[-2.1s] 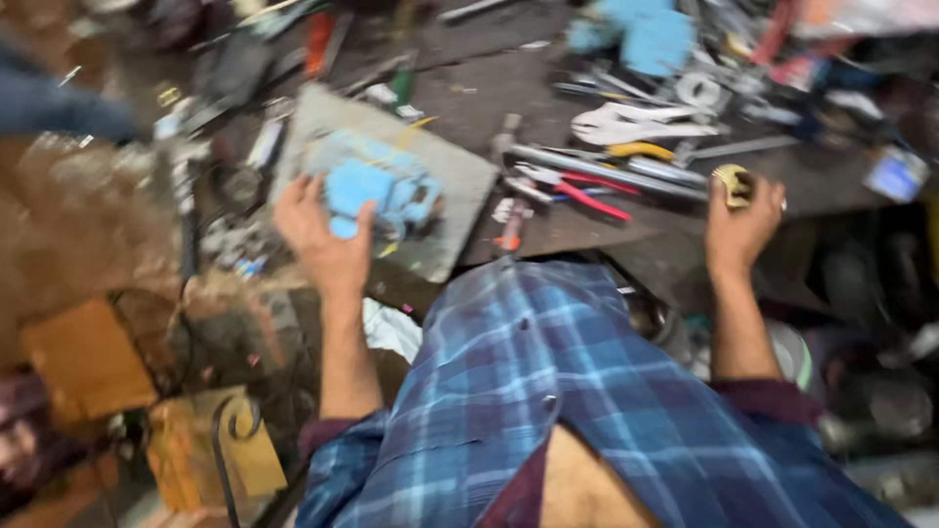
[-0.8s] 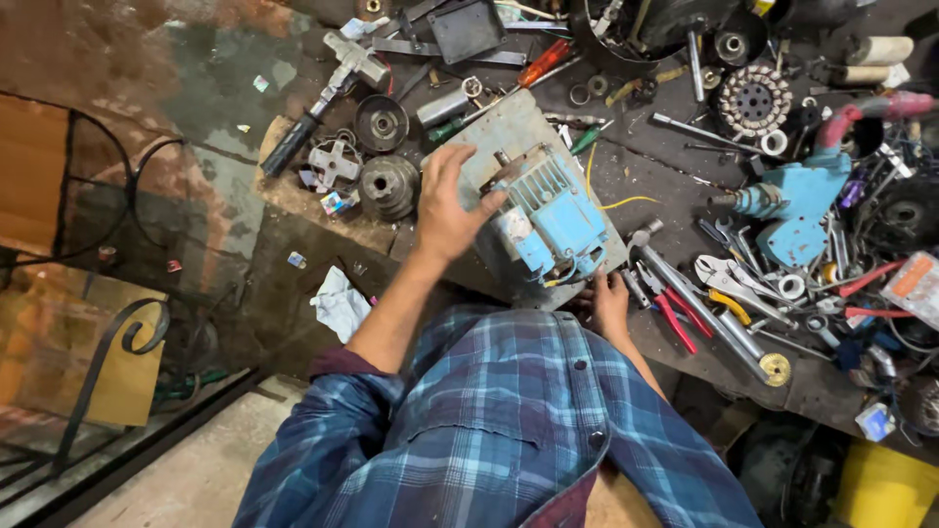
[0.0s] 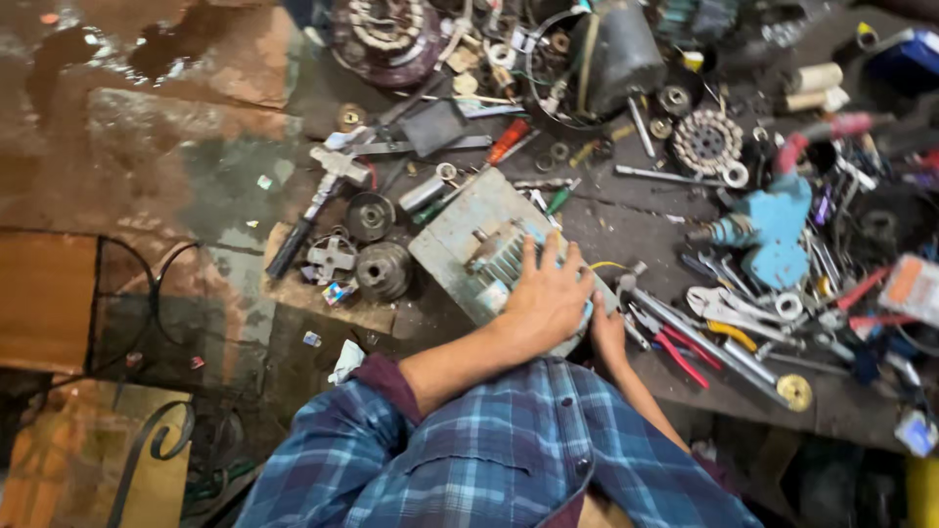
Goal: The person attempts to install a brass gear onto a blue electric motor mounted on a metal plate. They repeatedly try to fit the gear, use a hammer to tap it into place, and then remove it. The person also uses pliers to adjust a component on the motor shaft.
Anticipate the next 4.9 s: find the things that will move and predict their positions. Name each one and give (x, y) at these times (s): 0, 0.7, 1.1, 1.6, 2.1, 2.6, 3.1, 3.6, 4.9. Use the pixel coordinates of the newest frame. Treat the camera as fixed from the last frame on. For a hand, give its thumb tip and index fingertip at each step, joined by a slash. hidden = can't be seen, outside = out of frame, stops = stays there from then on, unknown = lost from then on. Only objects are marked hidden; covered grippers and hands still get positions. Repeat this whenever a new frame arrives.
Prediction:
blue electric motor on grey base plate: (521, 267) (528, 272) (527, 272) (587, 280) (556, 285) (564, 290) (553, 290) (520, 283) (501, 270)
stepped metal pulley: (381, 271) (381, 271) (381, 271) (381, 271) (381, 271) (381, 262) (440, 273) (433, 266) hidden
left hand: (588, 296)/(588, 266) (590, 312)/(589, 263) (492, 252)/(489, 225) (457, 267)/(504, 253) (451, 282)/(485, 272) (370, 270)/(333, 266) (437, 286)/(408, 279) (428, 266)/(423, 254) (403, 263)/(414, 239)
right hand: (599, 292)/(592, 301) (616, 295)/(613, 305) (611, 291)/(608, 311) (707, 248)/(712, 269) (665, 253)/(689, 226) (672, 250)/(678, 214) (662, 251)/(670, 209) (620, 242)/(634, 207) (581, 226)/(603, 195)

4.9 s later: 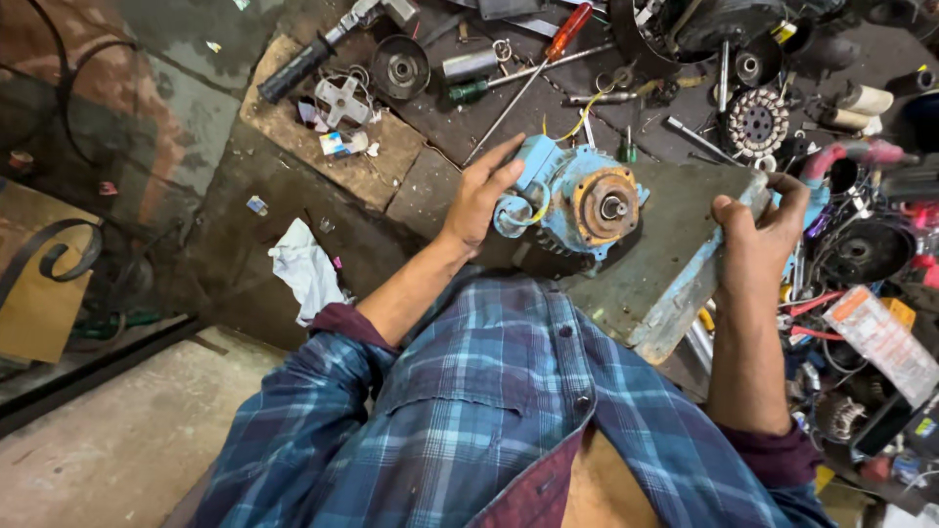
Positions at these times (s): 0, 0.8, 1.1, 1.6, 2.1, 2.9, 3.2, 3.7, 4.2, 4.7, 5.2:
blue electric motor on grey base plate: (605, 217) (600, 209) (593, 206) (581, 210) (636, 234) (642, 238) (634, 236) (626, 235) (626, 238) (629, 237) (632, 256)
left hand: (516, 170)/(524, 144) (504, 166)/(518, 149) (502, 147)/(525, 137) (503, 167)/(512, 147) (592, 232)/(588, 210) (593, 229)/(597, 213) (587, 226)/(583, 206) (582, 225)/(588, 210) (582, 239)/(579, 209) (544, 215)/(549, 188) (506, 194)/(523, 210)
right hand: (724, 206)/(763, 180) (713, 183)/(752, 163) (699, 198)/(761, 165) (660, 220)/(730, 173) (715, 306)/(733, 296) (691, 341)/(706, 334) (691, 332)/(704, 323) (622, 289)/(740, 251) (613, 290)/(727, 233) (616, 292)/(744, 240) (686, 323)/(805, 294)

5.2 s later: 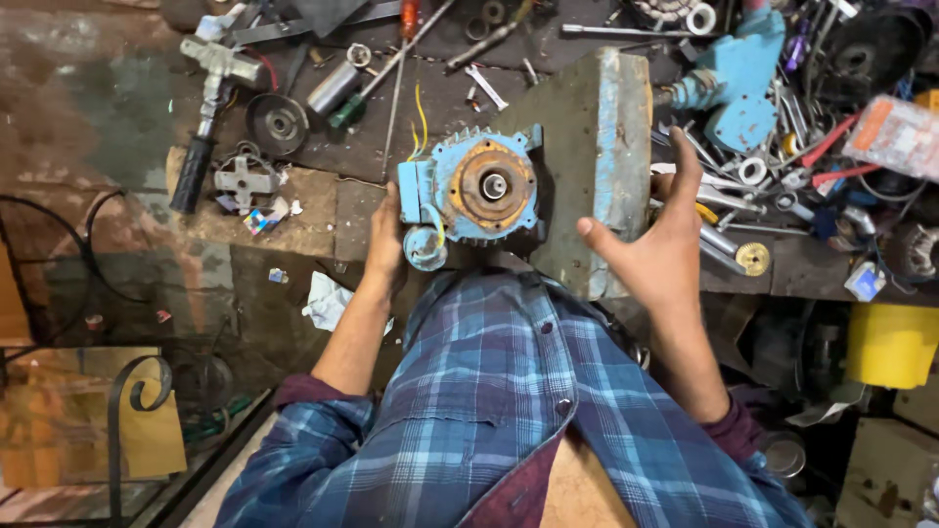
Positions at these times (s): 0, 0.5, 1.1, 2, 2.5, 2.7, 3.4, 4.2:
blue electric motor on grey base plate: (516, 183) (610, 183) (691, 147) (708, 137) (752, 158) (760, 153) (761, 129) (753, 142)
left hand: (386, 192)/(421, 194) (460, 182)/(485, 183) (654, 145)/(637, 129) (641, 145)/(614, 128) (698, 159)/(663, 138) (696, 159)/(661, 140) (659, 170)/(623, 153) (703, 169)/(646, 146)
right hand: (580, 224)/(675, 129) (733, 219)/(796, 141) (822, 147)/(802, 124) (859, 156)/(849, 148) (832, 314)/(839, 311) (839, 308)/(847, 306) (829, 289)/(830, 290) (851, 268)/(854, 269)

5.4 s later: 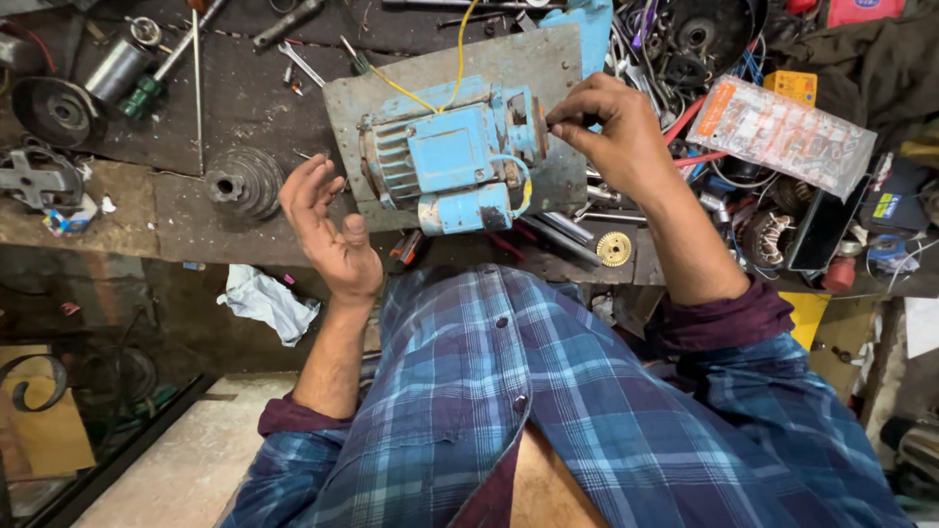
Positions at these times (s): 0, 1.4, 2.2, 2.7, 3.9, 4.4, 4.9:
blue electric motor on grey base plate: (458, 144) (449, 146) (448, 142) (444, 141) (486, 127) (512, 138) (518, 142)
left hand: (357, 217)/(321, 165) (349, 205)/(334, 179) (358, 200)/(347, 181) (378, 205)/(361, 187) (573, 219)/(564, 188) (583, 118)/(576, 96) (578, 107)/(585, 98)
right hand: (559, 133)/(553, 118) (556, 130)/(553, 118) (555, 130)/(551, 118) (551, 124)/(548, 116) (578, 114)/(583, 116) (656, 134)/(645, 140) (653, 225)/(644, 228)

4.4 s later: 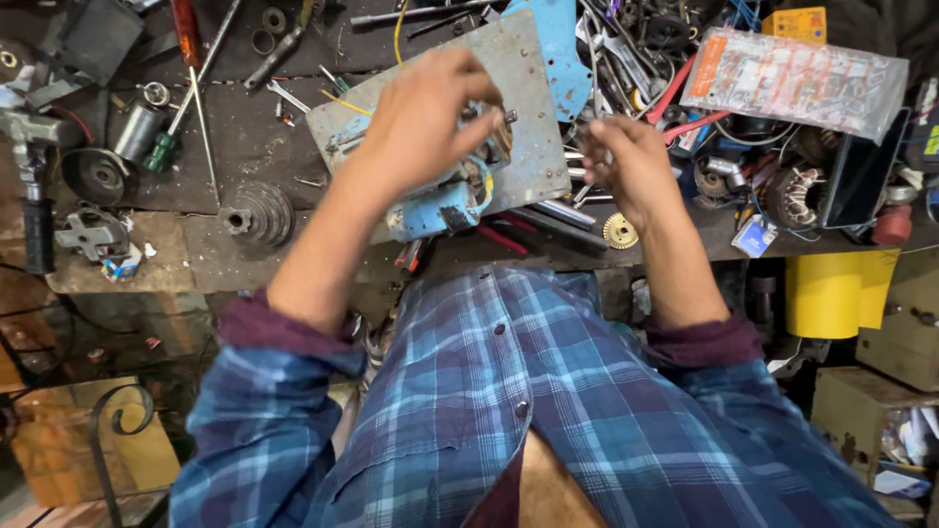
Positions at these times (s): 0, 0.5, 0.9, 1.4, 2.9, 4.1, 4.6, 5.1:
blue electric motor on grey base plate: (437, 154) (456, 155) (452, 153) (471, 156) (437, 169) (415, 160) (403, 165) (436, 171)
left hand: (501, 126)/(491, 106) (505, 113)/(515, 103) (507, 117)/(511, 110) (546, 132)/(543, 119) (338, 30)/outside (281, 316)/(274, 317) (316, 221)/(297, 210) (371, 206)/(340, 187)
right hand: (596, 126)/(588, 133) (620, 214)/(613, 218) (624, 209)/(616, 213) (577, 160)/(580, 156) (532, 147)/(530, 141) (516, 137)/(510, 126) (501, 144)/(501, 136) (535, 151)/(525, 146)

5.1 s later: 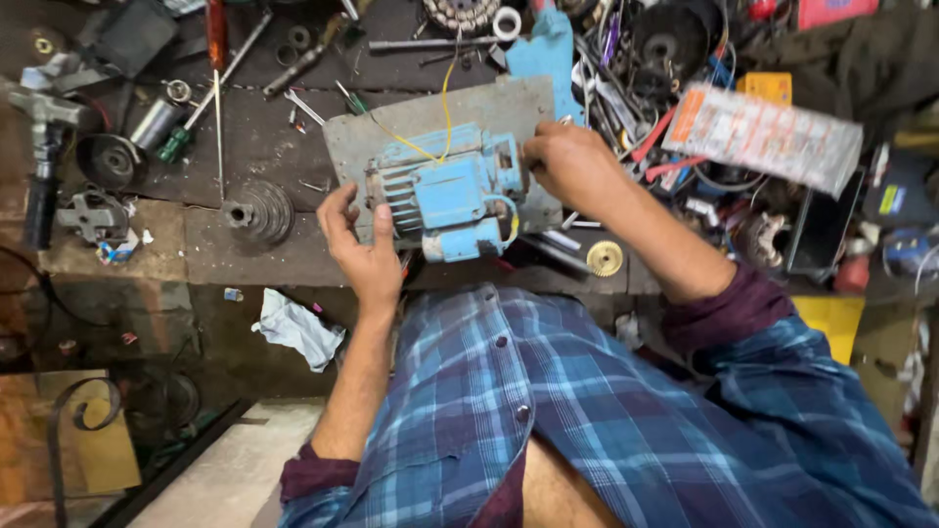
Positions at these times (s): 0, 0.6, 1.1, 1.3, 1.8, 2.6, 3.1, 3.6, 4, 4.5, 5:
blue electric motor on grey base plate: (448, 179) (515, 198) (520, 195) (520, 195) (478, 189) (458, 180) (453, 183) (447, 189) (452, 194) stops
left hand: (384, 207)/(355, 188) (400, 207)/(385, 185) (415, 198)/(395, 174) (498, 201)/(478, 173) (473, 267)/(446, 251) (449, 277)/(424, 261) (440, 276)/(418, 263) (439, 278)/(418, 263) (436, 281)/(414, 265) (446, 271)/(430, 257) (440, 258)/(425, 242)
right hand: (538, 169)/(529, 164) (599, 187)/(597, 173) (625, 245)/(627, 236) (625, 215)/(622, 211) (548, 182)/(546, 174) (546, 169)/(542, 154) (541, 173)/(541, 166) (541, 182)/(535, 161) (573, 193)/(572, 183) (587, 286)/(594, 284) (571, 301)/(583, 298)

